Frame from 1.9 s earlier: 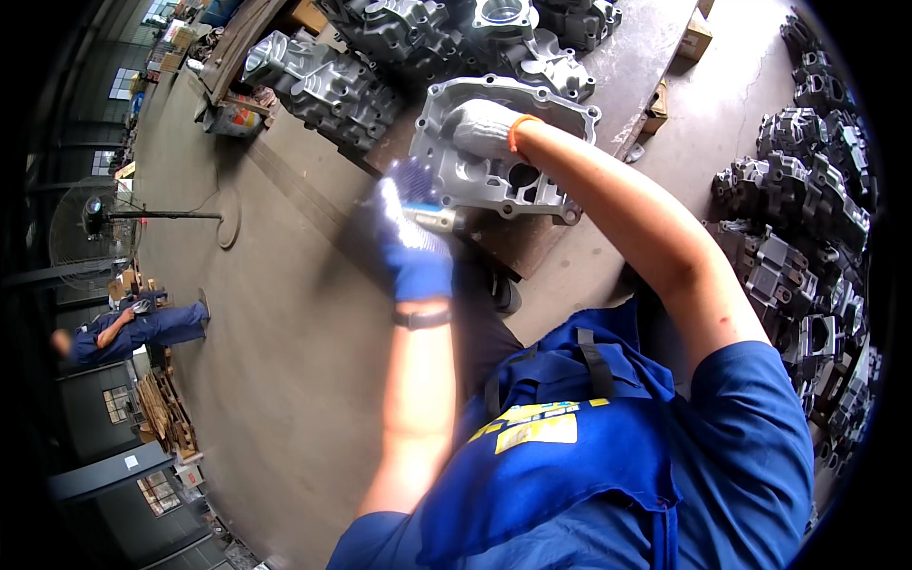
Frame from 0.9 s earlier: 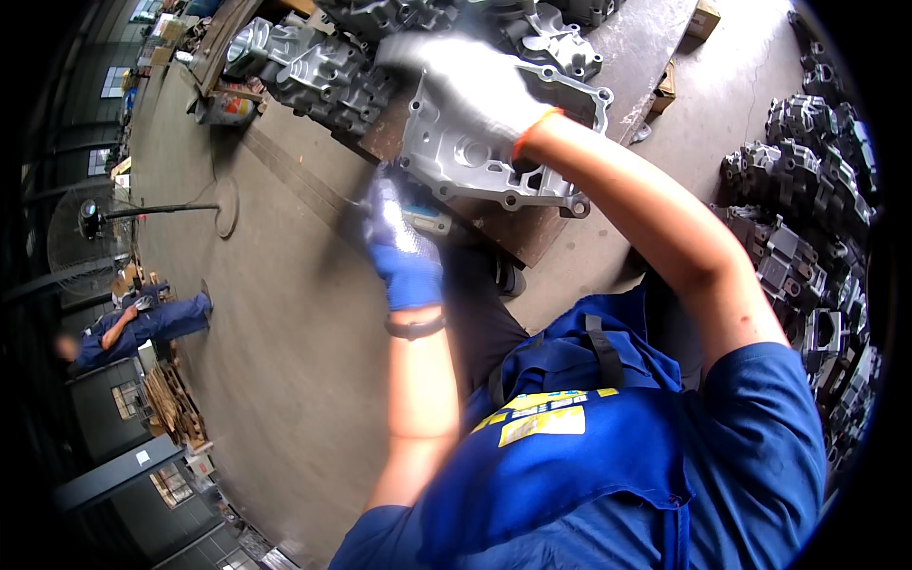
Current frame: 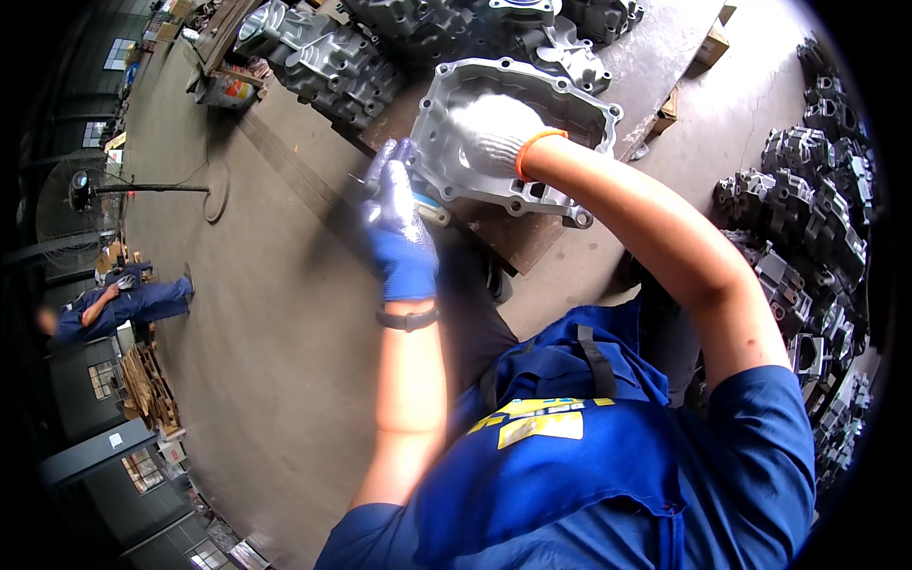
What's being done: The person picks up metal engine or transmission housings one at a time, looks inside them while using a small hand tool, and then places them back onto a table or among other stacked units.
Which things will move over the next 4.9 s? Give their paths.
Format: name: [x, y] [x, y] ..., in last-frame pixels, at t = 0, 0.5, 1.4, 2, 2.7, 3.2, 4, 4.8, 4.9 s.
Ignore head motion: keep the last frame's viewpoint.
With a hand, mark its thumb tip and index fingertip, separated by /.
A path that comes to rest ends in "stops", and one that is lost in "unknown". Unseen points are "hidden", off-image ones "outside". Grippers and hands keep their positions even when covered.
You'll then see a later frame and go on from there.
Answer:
blue-handled deburring tool: [423, 207] [430, 214] [406, 245] [652, 224] [607, 98] [608, 135] [635, 159] [592, 100] [594, 105]
left hand: [392, 161]/[392, 142] [399, 168]/[402, 149] [315, 215]/[358, 141] [563, 227]/[525, 154] [547, 195]/[522, 179] [548, 191]/[523, 178] [500, 184]/[499, 173] [507, 192]/[505, 183] [511, 188]/[508, 183]
right hand: [468, 137]/[469, 128] [483, 175]/[460, 168] [627, 251]/[593, 206] [642, 243]/[643, 207] [614, 113]/[602, 104] [615, 147]/[605, 140] [629, 169]/[633, 146] [599, 112]/[596, 107] [600, 117]/[596, 110]

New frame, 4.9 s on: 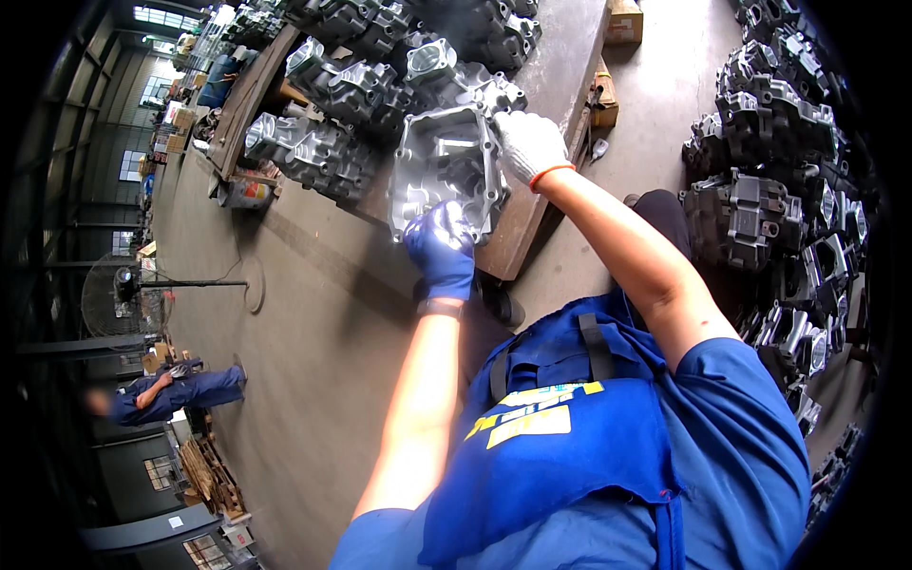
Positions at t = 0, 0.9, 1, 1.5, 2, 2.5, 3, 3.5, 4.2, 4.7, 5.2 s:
blue-handled deburring tool: [499, 124] [509, 189] [509, 187] [559, 163] [543, 145] [540, 142] [538, 151] [549, 185] [515, 105] [511, 122] [508, 173]
left hand: [451, 209]/[452, 207] [454, 201]/[449, 199] [456, 198]/[448, 194] [451, 182]/[456, 174] [465, 188]/[464, 190] [468, 187]/[464, 190] [465, 185]/[463, 188] [478, 169]/[470, 181] [450, 195]/[448, 195] stops
right hand: [505, 131]/[504, 127] [517, 200]/[511, 191] [518, 199]/[514, 196] [559, 170]/[553, 156] [551, 152]/[546, 142] [550, 149]/[544, 144] [549, 159]/[540, 152] [554, 193]/[542, 183] [524, 110]/[517, 106] [519, 124]/[516, 123] [513, 181]/[517, 180]

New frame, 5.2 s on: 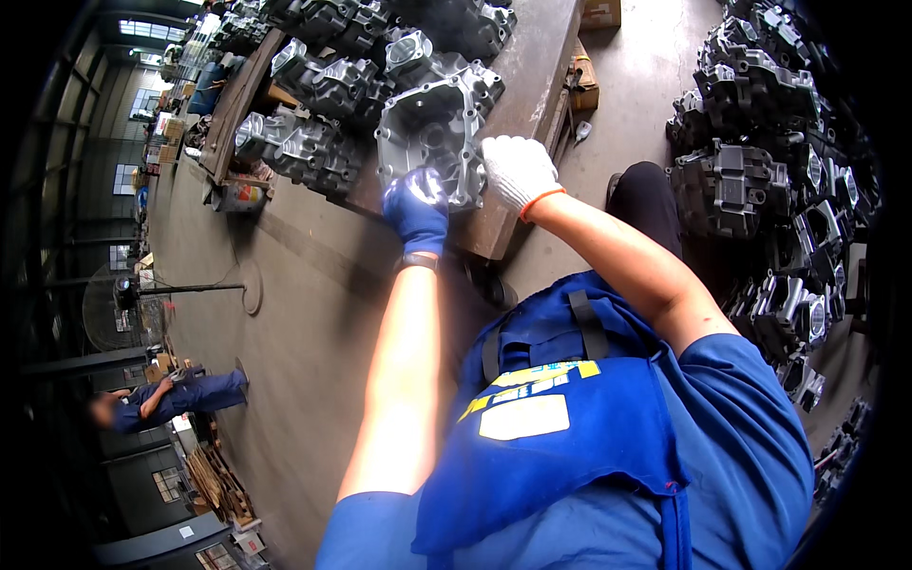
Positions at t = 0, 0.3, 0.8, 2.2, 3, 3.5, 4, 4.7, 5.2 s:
silver cast metal housing: [430, 142] [428, 141] [436, 143] [711, 310] [701, 386] hidden hidden hidden hidden
blue-handled deburring tool: [486, 151] [483, 174] [557, 222] hidden hidden hidden hidden [547, 36] [568, 119]
silver cast metal housing: [439, 63] [439, 63] [439, 63] [439, 63] [439, 63] [439, 63] [443, 79] [427, 93] [433, 149]
left hand: [429, 170]/[430, 176] [429, 171]/[428, 176] [478, 190]/[453, 175] [552, 123]/[568, 117] [406, 196]/[422, 190] [411, 203]/[426, 192] [411, 194]/[427, 183] [399, 95]/[412, 92] [459, 191]/[453, 168]
right hand: [492, 158]/[496, 157] [490, 182]/[493, 181] [547, 236]/[546, 211] [723, 309]/[743, 301] [709, 378]/[714, 375] [679, 162]/[678, 135] [432, 60]/[416, 48] [522, 50]/[539, 36] [558, 118]/[562, 114]

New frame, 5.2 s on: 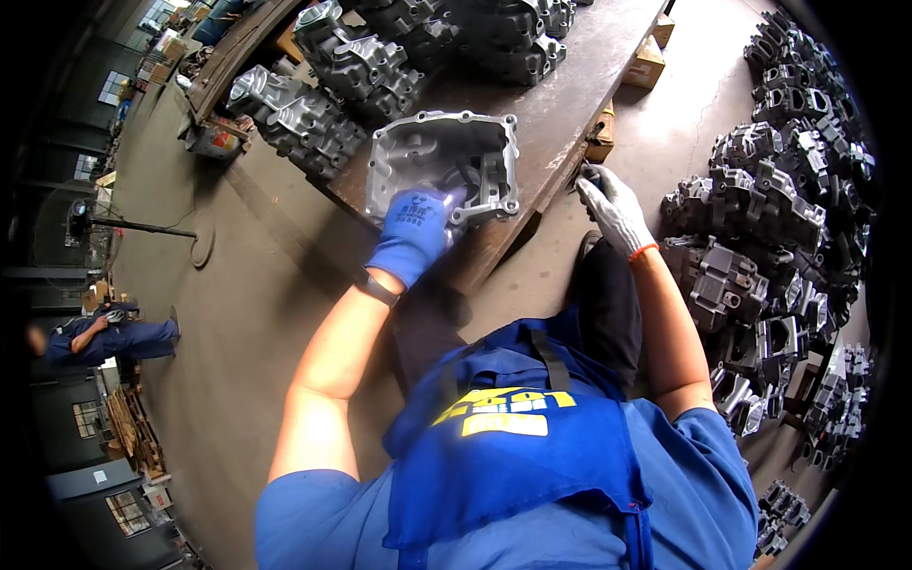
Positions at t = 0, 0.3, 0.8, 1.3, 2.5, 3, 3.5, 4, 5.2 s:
blue-handled deburring tool: [590, 185] [545, 167] [523, 135] [525, 164] [516, 140] [518, 154] [503, 184] [508, 197] [536, 153]
left hand: [458, 225]/[459, 198] [476, 217]/[467, 204] [468, 221]/[463, 209] [467, 218]/[461, 203] [451, 204]/[439, 218] [449, 203]/[438, 218] [448, 198]/[436, 212] [462, 191]/[452, 206] [455, 186]/[441, 205]
right hand: [582, 182]/[584, 176] [538, 174]/[544, 164] [532, 139]/[531, 136] [532, 168]/[528, 170] [521, 146]/[522, 140] [516, 158]/[512, 151] [510, 195]/[509, 188] [519, 211]/[515, 200] [540, 160]/[534, 154]

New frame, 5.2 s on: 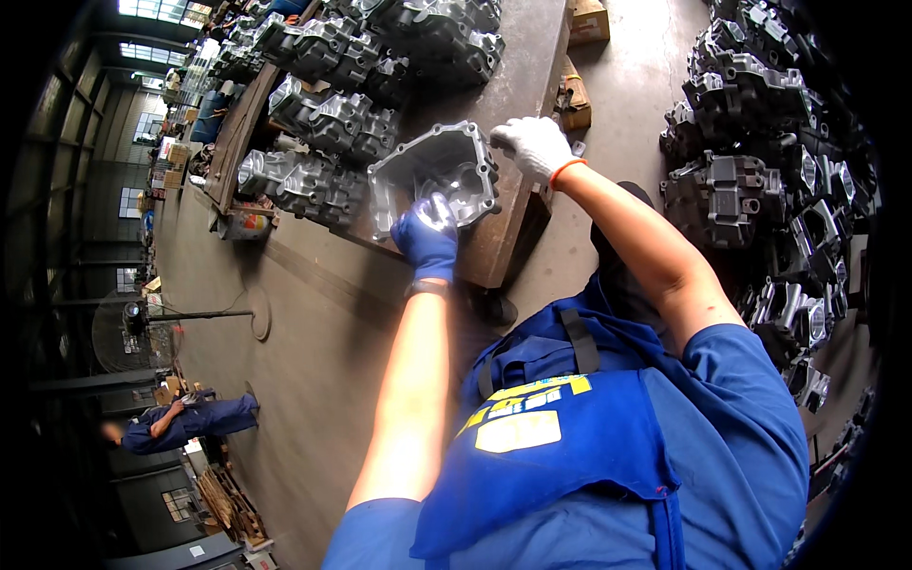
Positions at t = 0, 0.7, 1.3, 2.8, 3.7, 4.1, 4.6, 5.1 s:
blue-handled deburring tool: [499, 140] [505, 158] [535, 152] [481, 194] [612, 230] hidden hidden hidden
silver cast metal housing: [433, 181] [434, 182] [427, 184] [424, 179] [457, 206] [692, 260] [737, 398] hidden
left hand: [438, 193]/[435, 214] [440, 191]/[437, 209] [414, 205]/[419, 200] [431, 206]/[432, 209] [374, 190]/[381, 178] [599, 209]/[593, 158] [538, 181]/[557, 177] [468, 205]/[487, 199]
right hand: [504, 144]/[498, 141] [508, 161]/[504, 157] [534, 158]/[530, 146] [489, 199]/[492, 194] [591, 253]/[599, 207] [736, 333]/[734, 298] [751, 400]/[769, 387] [751, 383]/[749, 382]

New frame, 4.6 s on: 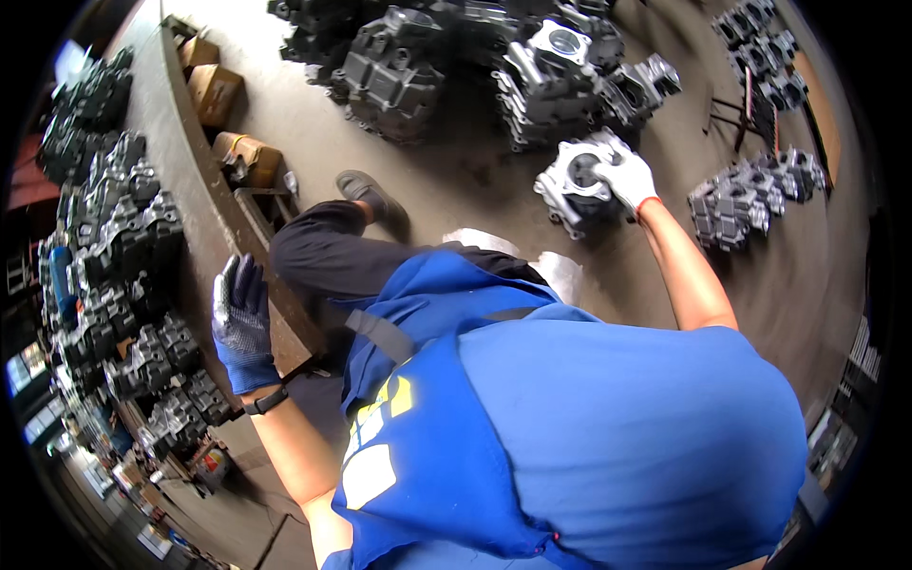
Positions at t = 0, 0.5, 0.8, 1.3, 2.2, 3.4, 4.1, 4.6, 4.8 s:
blue-handled deburring tool: hidden hidden hidden [322, 135] hidden [224, 381] [172, 392] [212, 251] [242, 239]
silver cast metal housing: [171, 423] [171, 423] [171, 423] [171, 423] [168, 430] [179, 431] [177, 448] [145, 400] [165, 384]
silver cast metal housing: [208, 405] [208, 405] [208, 405] [208, 405] [202, 408] [218, 411] [193, 438] stops
left hand: [221, 284]/[236, 259] [226, 335]/[235, 315] [229, 366]/[234, 347] [209, 427]/[215, 401] [208, 422]/[210, 397] [246, 413]/[238, 387] [237, 431]/[235, 400] [167, 355]/[168, 353] [208, 335]/[202, 337]
right hand: [596, 169]/[602, 139] [599, 151]/[598, 152] [495, 94]/[493, 89] [322, 150]/[316, 141] [179, 387]/[193, 386] [201, 387]/[214, 389] [149, 411]/[155, 406] [179, 253]/[187, 254] [208, 236]/[214, 234]

